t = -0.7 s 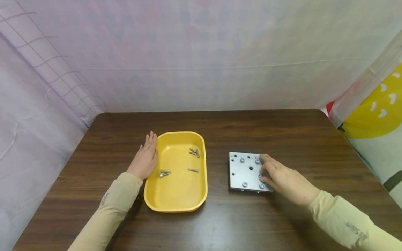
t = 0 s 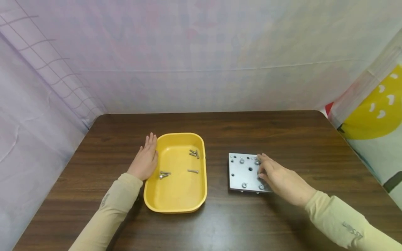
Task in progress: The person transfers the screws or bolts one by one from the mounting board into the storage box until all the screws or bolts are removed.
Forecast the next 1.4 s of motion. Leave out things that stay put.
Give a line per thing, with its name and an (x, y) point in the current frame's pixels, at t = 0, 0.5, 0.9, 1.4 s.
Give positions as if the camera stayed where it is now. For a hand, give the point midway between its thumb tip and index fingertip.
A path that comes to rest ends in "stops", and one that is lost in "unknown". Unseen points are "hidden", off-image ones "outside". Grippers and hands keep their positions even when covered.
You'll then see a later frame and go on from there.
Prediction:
short silver screw: (259, 175) (262, 160) (254, 153) (221, 149)
right hand: (264, 173) (268, 159) (259, 148) (230, 145)

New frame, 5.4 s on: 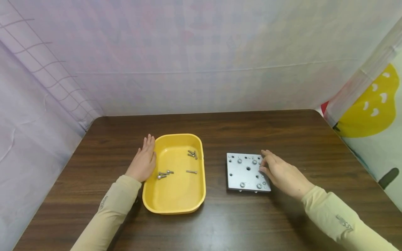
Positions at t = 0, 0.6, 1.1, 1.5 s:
short silver screw: (261, 167) (259, 159) (240, 149) (218, 145)
right hand: (266, 166) (264, 156) (246, 146) (227, 142)

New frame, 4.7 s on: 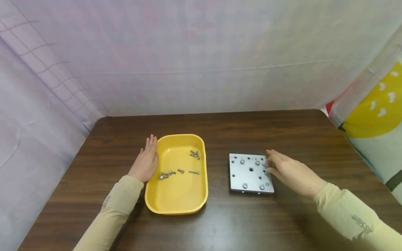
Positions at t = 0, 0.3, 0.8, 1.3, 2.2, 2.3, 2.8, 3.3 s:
short silver screw: (268, 184) (268, 184) (267, 183) (267, 183) (267, 183) (268, 182) (264, 167) (225, 154)
right hand: (270, 165) (275, 177) (272, 183) (272, 183) (272, 183) (273, 181) (269, 161) (235, 151)

